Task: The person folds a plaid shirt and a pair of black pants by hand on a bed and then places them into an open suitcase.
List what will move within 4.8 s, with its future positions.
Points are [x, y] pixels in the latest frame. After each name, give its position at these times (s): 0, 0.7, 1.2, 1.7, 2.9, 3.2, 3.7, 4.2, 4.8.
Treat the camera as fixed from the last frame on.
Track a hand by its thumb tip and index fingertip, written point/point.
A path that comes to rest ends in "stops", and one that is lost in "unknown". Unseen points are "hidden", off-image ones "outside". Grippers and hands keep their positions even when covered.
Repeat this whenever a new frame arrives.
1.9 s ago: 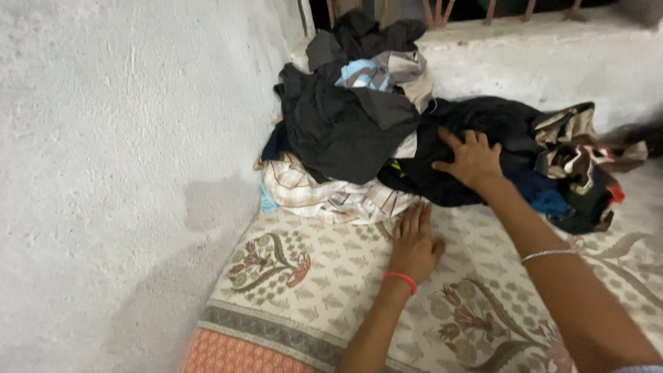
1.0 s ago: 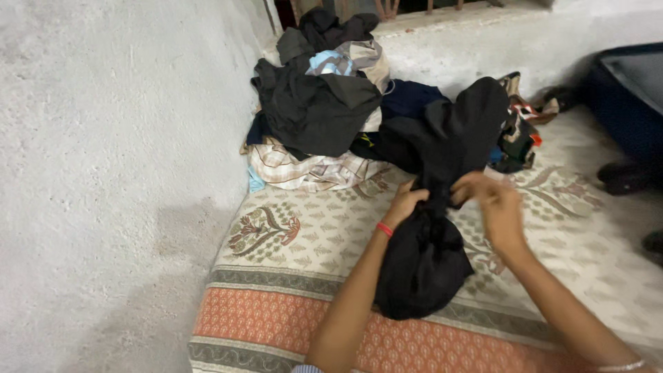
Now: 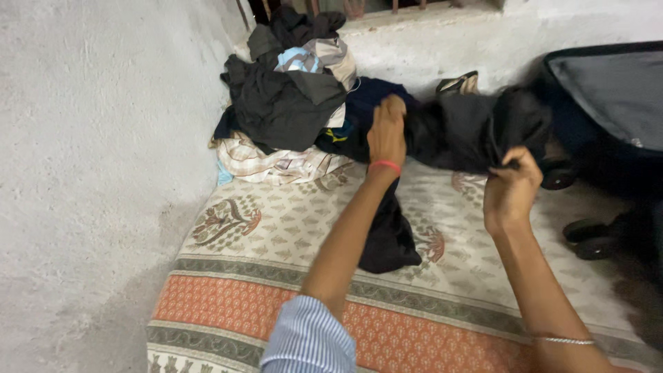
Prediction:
black pants: [445, 150] [425, 193] [436, 203] [490, 148] [422, 177] [407, 180] [409, 165] [381, 174] [383, 188]
left hand: [394, 122]/[397, 107] [358, 178]/[367, 179] [416, 235]/[381, 193] [483, 177]/[475, 153] [364, 150]/[355, 141] [333, 179]/[327, 160] [329, 167]/[338, 161] [298, 170]/[288, 161] [284, 186]/[285, 172]
right hand: [491, 167]/[501, 162] [432, 196]/[423, 189] [463, 198]/[465, 190] [519, 148]/[532, 125] [376, 248]/[363, 229] [367, 237]/[356, 219] [334, 167]/[342, 151] [374, 183]/[386, 175] [393, 186]/[402, 181]

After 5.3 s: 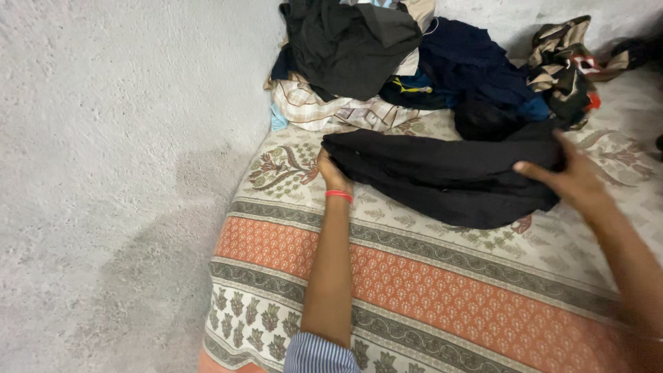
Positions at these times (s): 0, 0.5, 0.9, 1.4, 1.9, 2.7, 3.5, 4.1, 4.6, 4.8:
black pants: [456, 174] [491, 157] [474, 149] [467, 140] [470, 153] [464, 154] [472, 163] [466, 133] [467, 146] [462, 145]
left hand: [326, 142]/[338, 135] [348, 136]/[348, 122] [327, 134]/[320, 118] [323, 139]/[310, 118] [306, 145]/[313, 147] [339, 104]/[334, 94] [387, 133]/[380, 118] [353, 109]/[342, 93] [361, 146]/[355, 126] [359, 144]/[356, 125]
right hand: [518, 168]/[552, 131] [582, 145]/[653, 113] [540, 148]/[563, 119] [448, 169]/[451, 159] [446, 151]/[442, 140] [528, 122]/[527, 110] [443, 176]/[456, 129] [635, 132]/[633, 114] [488, 136]/[482, 123] [469, 136]/[460, 123]

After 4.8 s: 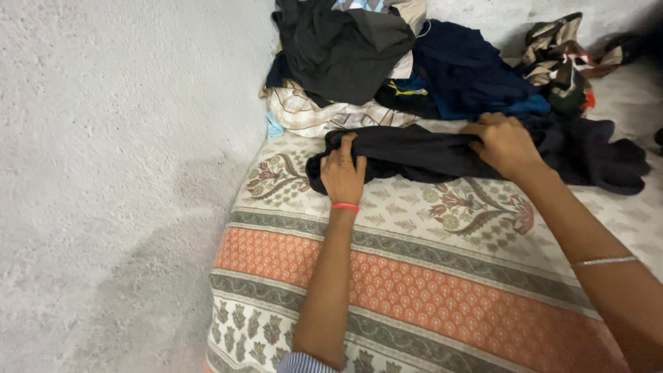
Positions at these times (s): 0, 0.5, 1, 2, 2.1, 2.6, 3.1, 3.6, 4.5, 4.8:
black pants: [466, 153] [468, 154] [470, 153] [484, 153] [483, 150] [473, 178] [474, 146] [490, 186] [452, 173] [465, 166]
left hand: [359, 154]/[355, 135] [359, 151]/[353, 133] [361, 153]/[356, 133] [368, 125]/[369, 104] [362, 108]/[365, 86] [355, 142]/[351, 128] [374, 104]/[369, 83] [431, 195]/[443, 156] [387, 173]/[388, 156] [389, 160]/[384, 147]
right hand: [472, 143]/[463, 130] [484, 169]/[476, 144] [516, 125]/[514, 115] [576, 143]/[573, 124] [577, 142]/[577, 119] [533, 142]/[525, 134] [537, 102]/[542, 114] [445, 175]/[449, 174] [547, 153]/[548, 132] [575, 169]/[585, 134]

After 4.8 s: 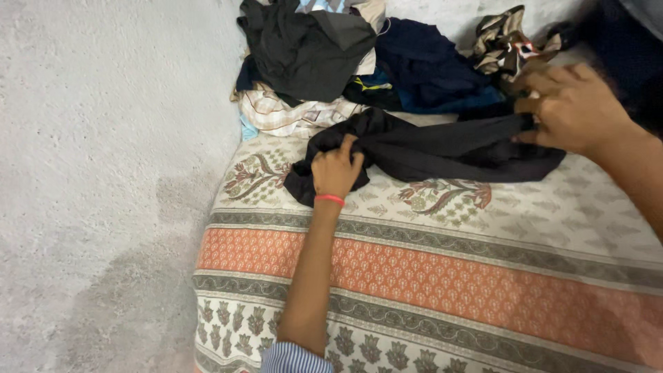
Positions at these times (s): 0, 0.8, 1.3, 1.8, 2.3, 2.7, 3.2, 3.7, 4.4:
black pants: [425, 150] [452, 156] [450, 154] [448, 163] [450, 166] [449, 165] [438, 147] [437, 150] [477, 155]
left hand: [356, 150]/[351, 138] [348, 145]/[346, 133] [345, 143]/[343, 131] [339, 140]/[335, 127] [340, 143]/[336, 130] [338, 137]/[334, 125] [307, 122]/[306, 109] [312, 131]/[308, 118] [467, 193]/[492, 168]
right hand: [518, 145]/[523, 112] [579, 153]/[571, 140] [556, 179]/[559, 170] [567, 205]/[559, 201] [600, 151]/[600, 151] [569, 220]/[573, 196] [601, 105]/[604, 93] [575, 126]/[571, 110] [584, 82]/[579, 65]

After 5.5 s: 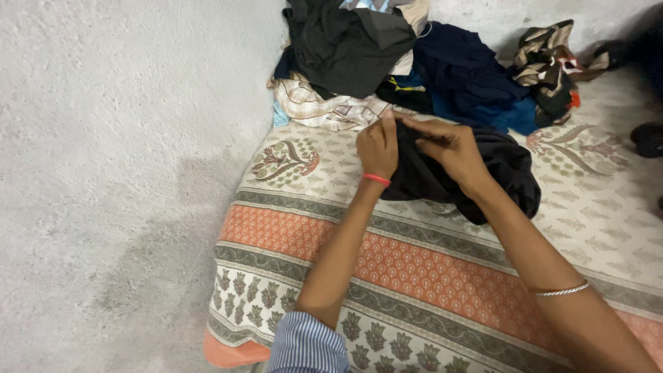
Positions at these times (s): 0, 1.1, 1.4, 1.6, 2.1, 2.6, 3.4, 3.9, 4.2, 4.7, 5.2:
black pants: [466, 174] [434, 136] [423, 137] [410, 144] [474, 127] [469, 170] [479, 171] [519, 176] [527, 177] [530, 175] [509, 175]
left hand: [388, 113]/[399, 116] [311, 70]/[324, 80] [300, 86]/[312, 92] [286, 93]/[299, 97] [319, 53]/[324, 74] [344, 148]/[351, 161] [361, 145]/[365, 147] [541, 104]/[512, 108] [490, 139]/[495, 129] [546, 195]/[536, 162] [548, 200]/[536, 164]
right hand: [415, 147]/[405, 120] [579, 164]/[566, 99] [508, 174]/[506, 107] [535, 144]/[529, 122] [643, 56]/[641, 53] [608, 215]/[595, 196] [420, 149]/[427, 136] [618, 124]/[545, 104] [613, 146]/[578, 132] [626, 126]/[630, 110] [516, 128]/[514, 118]

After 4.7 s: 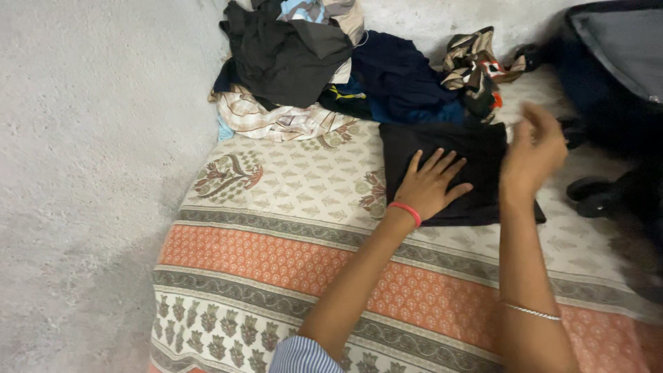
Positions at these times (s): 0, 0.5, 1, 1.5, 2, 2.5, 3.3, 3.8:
black pants: [454, 171] [439, 170] [450, 172] [450, 181] [519, 165] outside outside outside
left hand: [469, 189]/[461, 159] [471, 194]/[461, 160] [442, 169]/[425, 144] [397, 161]/[392, 171] [444, 143]/[447, 135] outside outside outside
right hand: [523, 123]/[526, 109] [445, 128]/[445, 119] [467, 150]/[486, 127] [482, 151]/[492, 159] [574, 116]/[582, 118] outside outside outside

